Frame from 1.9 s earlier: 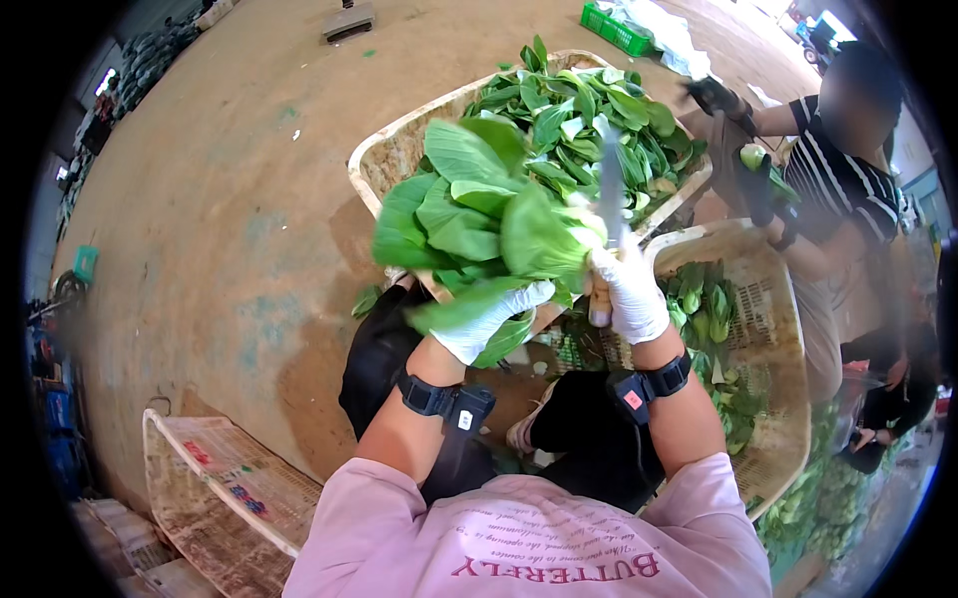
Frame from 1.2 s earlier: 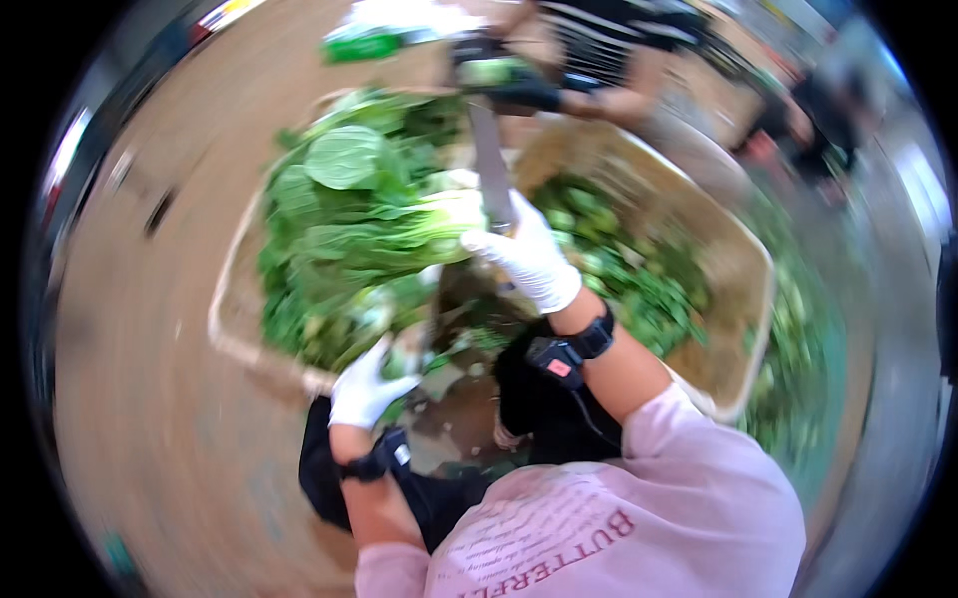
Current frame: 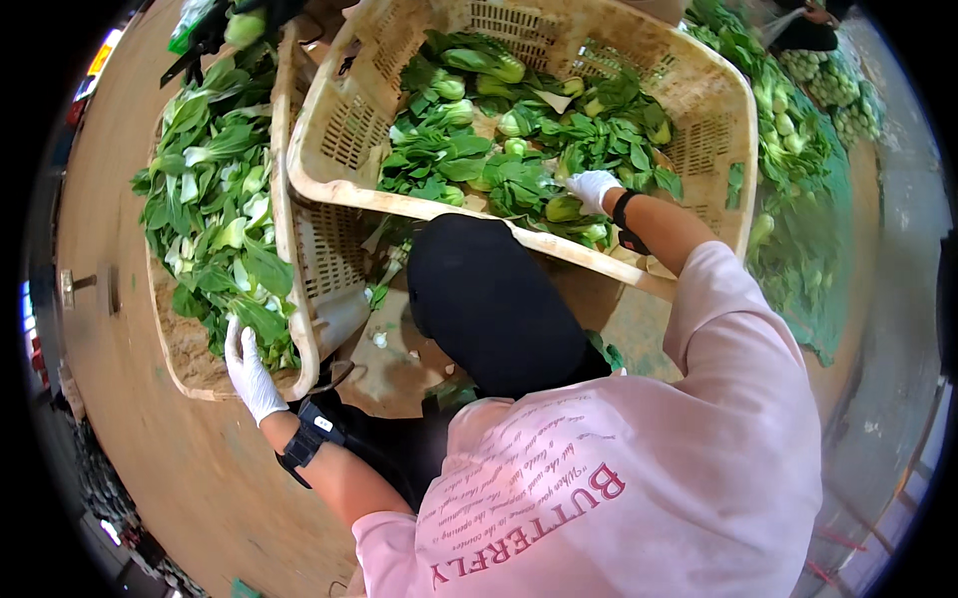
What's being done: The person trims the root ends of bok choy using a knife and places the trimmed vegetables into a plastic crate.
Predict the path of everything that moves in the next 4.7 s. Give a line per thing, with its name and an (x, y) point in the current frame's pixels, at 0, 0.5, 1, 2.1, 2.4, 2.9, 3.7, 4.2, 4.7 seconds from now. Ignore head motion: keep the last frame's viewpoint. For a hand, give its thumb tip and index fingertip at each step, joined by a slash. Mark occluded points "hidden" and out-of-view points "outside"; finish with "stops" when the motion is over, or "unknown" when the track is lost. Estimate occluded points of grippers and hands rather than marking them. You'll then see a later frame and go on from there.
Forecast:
knife with wooden handle: (560, 179) (541, 61) (199, 255) (185, 316) (179, 335) (219, 383) (213, 255) (521, 36) (787, 78)
bok choy head: (539, 197) (476, 137) (224, 359) (218, 386) (212, 388) (224, 385) (223, 412) (350, 115) hidden
left hand: (245, 330)/(236, 318) (281, 299)/(259, 264) (250, 335)/(198, 342) (248, 377)/(201, 374) (251, 371)/(193, 382) (243, 368)/(205, 385) (239, 392)/(201, 410) (230, 367)/(186, 366) (224, 356)/(213, 341)
right hand: (582, 211)/(573, 189) (520, 134)/(517, 107) (240, 322)/(233, 292) (227, 369)/(211, 356) (228, 392)/(206, 366) (237, 370)/(229, 360) (236, 271)/(238, 244) (470, 91)/(458, 56) (759, 64)/(744, 58)

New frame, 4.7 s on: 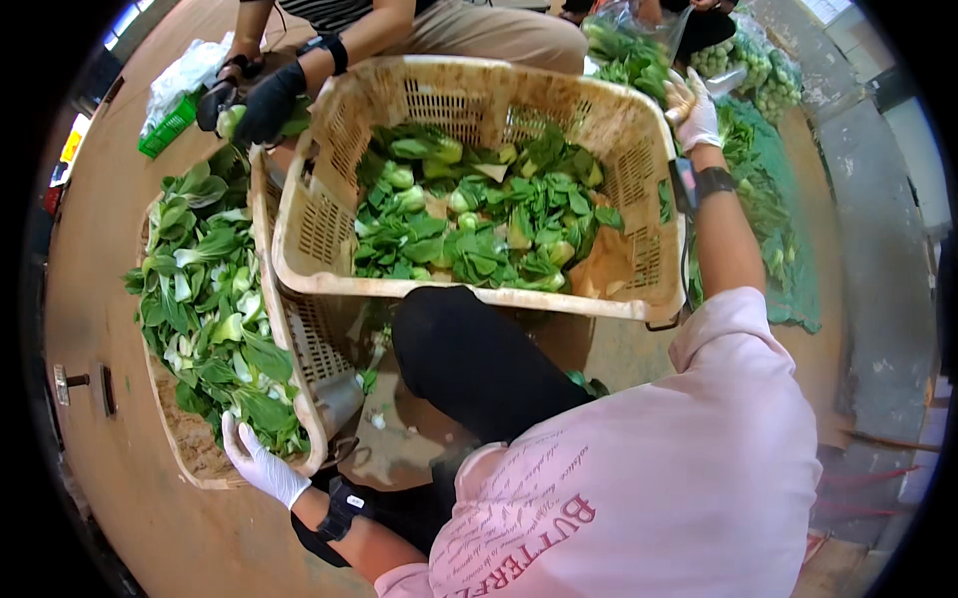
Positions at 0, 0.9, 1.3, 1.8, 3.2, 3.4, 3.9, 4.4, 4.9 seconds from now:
knife with wooden handle: (716, 85) (580, 238) (433, 155) (218, 419) (206, 385) (202, 389) (224, 409) (184, 272) (193, 324)
bok choy head: (546, 262) (562, 257) (370, 213) (240, 431) (278, 436) (288, 435) (297, 450) (274, 463) (249, 459)
single bok choy leaf: hidden hidden hidden hidden hidden hidden (311, 453) (206, 369) (228, 401)
left hand: (242, 425)/(230, 413) (262, 395)/(251, 382) (302, 375)/(261, 342) (247, 425)/(206, 421) (260, 424)/(240, 405) (257, 427)/(241, 411) (277, 435)/(260, 417) (215, 474)/(221, 430) (211, 490)/(202, 441)
right hand: (687, 81)/(674, 80) (585, 256)/(583, 236) (425, 201)/(438, 160) (237, 411)/(219, 404) (245, 410)/(230, 396) (245, 425)/(223, 403) (274, 420)/(250, 411) (196, 314)/(192, 284) (183, 341)/(185, 334)

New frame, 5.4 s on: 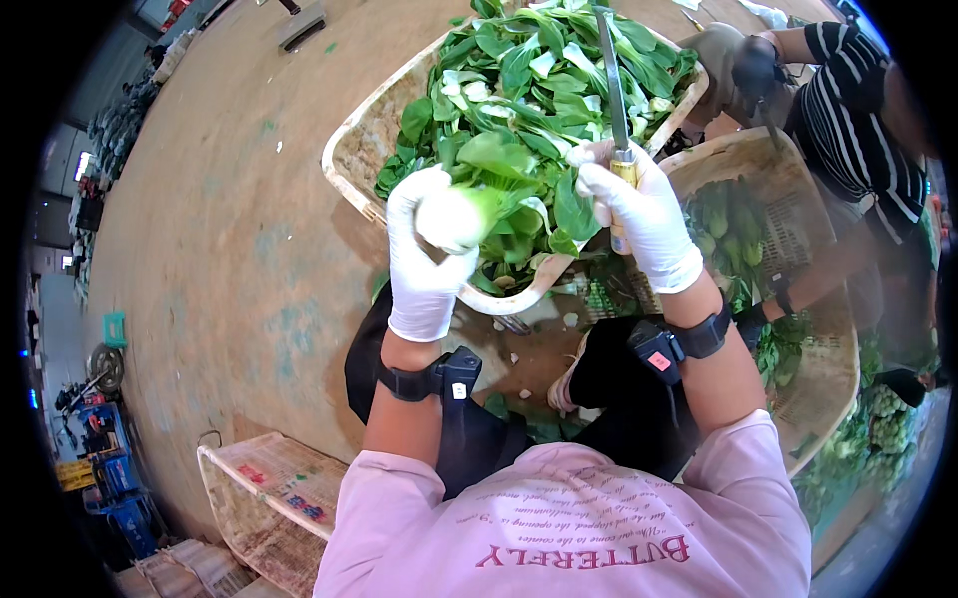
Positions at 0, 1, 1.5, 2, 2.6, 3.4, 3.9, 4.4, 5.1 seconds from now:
knife with wooden handle: (617, 112) (630, 111) (635, 110) (608, 118) (693, 93) (520, 181) (567, 128) (593, 118) (513, 211)
bok choy head: (476, 202) (508, 203) (502, 196) (497, 210) (524, 233) (514, 257) (496, 241) (480, 251) (525, 282)
left hand: (471, 247)/(435, 176) (507, 261)/(465, 196) (489, 246)/(445, 181) (496, 240)/(449, 187) (490, 246)/(491, 171) (544, 258)/(504, 194) (493, 234)/(474, 182) (418, 209)/(454, 184) (533, 278)/(516, 223)
right hand: (580, 172)/(581, 161) (591, 154)/(590, 159) (589, 160)/(584, 158) (570, 178)/(563, 170) (624, 139)/(621, 124) (539, 243)/(522, 202) (562, 195)/(552, 170) (582, 171)/(570, 144) (551, 250)/(532, 214)

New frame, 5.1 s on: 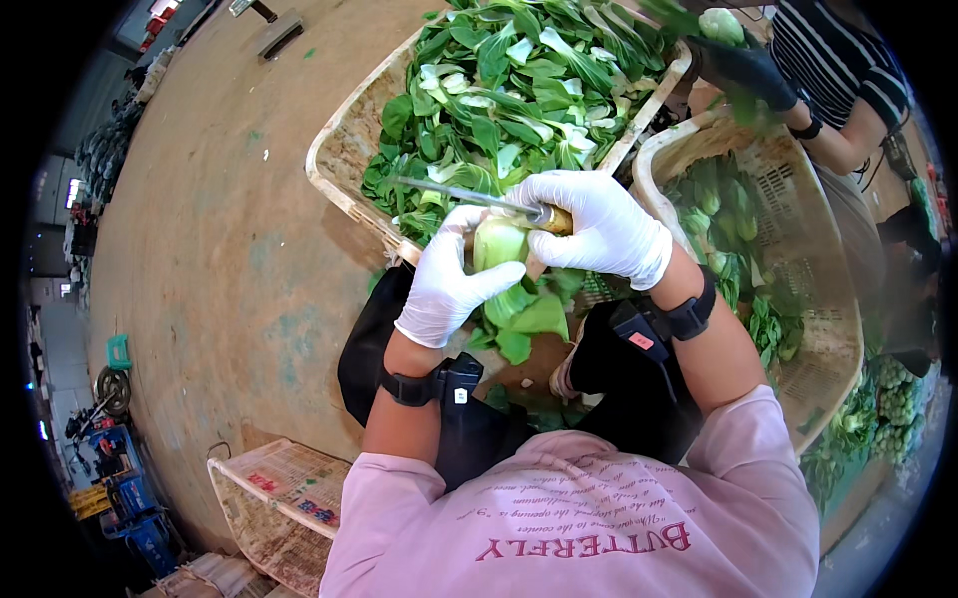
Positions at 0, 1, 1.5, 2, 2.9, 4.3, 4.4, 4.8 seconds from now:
knife with wooden handle: (491, 202) (454, 237) (487, 163) (487, 190) (671, 256) (727, 330) (769, 296) (674, 212)
bok choy head: (509, 272) (458, 255) (490, 230) (501, 277) (624, 356) hidden hidden hidden
bok choy head: hidden hidden hidden hidden (797, 388) (699, 324) (739, 304) (673, 278)
left hand: (518, 268)/(497, 213) (496, 245)/(470, 224) (516, 255)/(473, 184) (519, 285)/(514, 234) (581, 262)/(623, 201) (528, 187)/(538, 184) (558, 200)/(560, 186) (663, 298)/(691, 243)
right hand: (533, 239)/(511, 203) (512, 214)/(521, 209) (494, 248)/(485, 187) (516, 258)/(505, 221) (657, 342)/(655, 290) (716, 334)/(720, 332) (748, 309)/(742, 311) (672, 216)/(653, 219)

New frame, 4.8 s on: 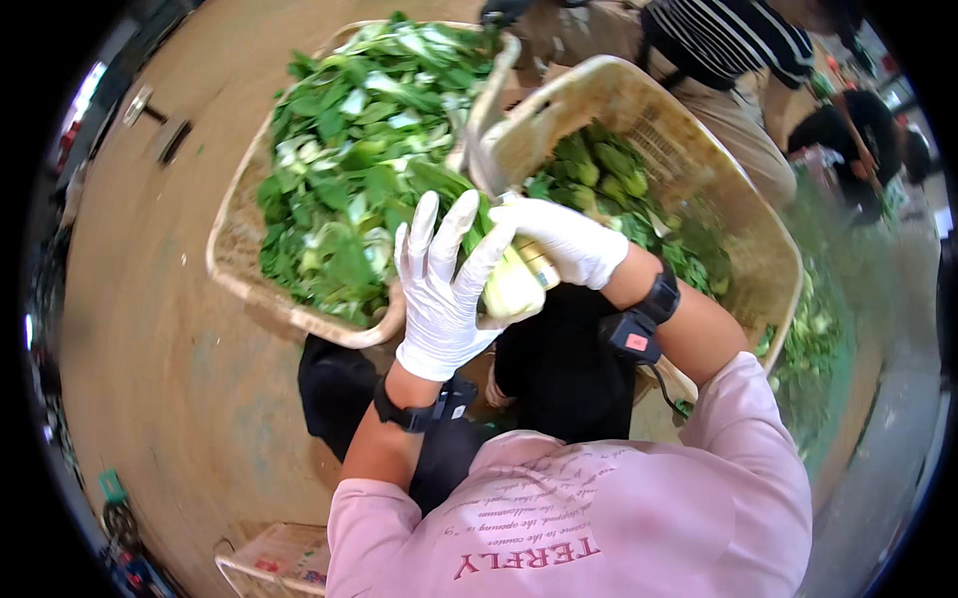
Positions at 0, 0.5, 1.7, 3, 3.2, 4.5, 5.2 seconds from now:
knife with wooden handle: (498, 202) (293, 276) (325, 201) (352, 140) (356, 136) (406, 73) (340, 167)
bok choy head: (497, 266) (293, 296) (327, 275) (353, 247) (346, 248) (421, 189) (311, 300)
left hand: (511, 287)/(499, 227) (337, 280)/(306, 264) (348, 282)/(332, 255) (353, 305)/(331, 299) (362, 298)/(341, 293) (315, 273)/(305, 270) (303, 281)/(328, 248)
right hand: (495, 207)/(482, 217) (341, 275)/(330, 256) (344, 274)/(336, 242) (366, 198)/(346, 194) (367, 202)/(349, 187) (436, 113)/(386, 125) (351, 222)/(347, 212)

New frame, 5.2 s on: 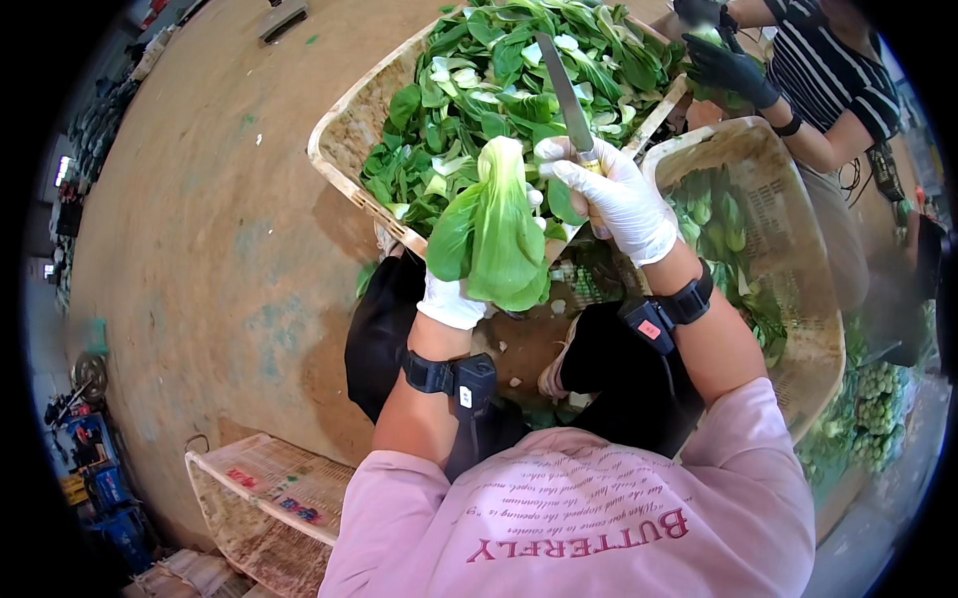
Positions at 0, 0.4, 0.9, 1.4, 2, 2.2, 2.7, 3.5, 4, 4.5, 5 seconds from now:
knife with wooden handle: (570, 108) (768, 191) (869, 424) (715, 296) (760, 288) (789, 272) (717, 98) (494, 229) (599, 159) (644, 115) (748, 340)
bok choy head: (497, 224) (668, 261) hidden hidden hidden hidden hidden hidden hidden hidden hidden
bok choy with yellowed leaves: hidden hidden hidden (691, 312) (724, 304) (744, 299) (611, 200) (497, 200) (486, 212) (490, 76) hidden
left hand: (473, 199)/(513, 179) (561, 217)/(595, 200) (540, 186)/(552, 185) (525, 184)/(532, 186) (570, 195)/(574, 195) (595, 206)/(596, 200) (629, 235)/(594, 187) (536, 232)/(493, 205) (533, 226)/(475, 181) (434, 129)/(360, 116) (585, 222)/(565, 177)
right hand: (563, 166)/(550, 153) (742, 263)/(730, 232) (866, 407)/(864, 396) (710, 322)/(716, 315) (740, 316)/(748, 318) (760, 301)/(771, 306) (683, 133)/(665, 127) (558, 227)/(563, 212) (598, 172)/(603, 170) (651, 186)/(646, 171) (735, 343)/(743, 338)

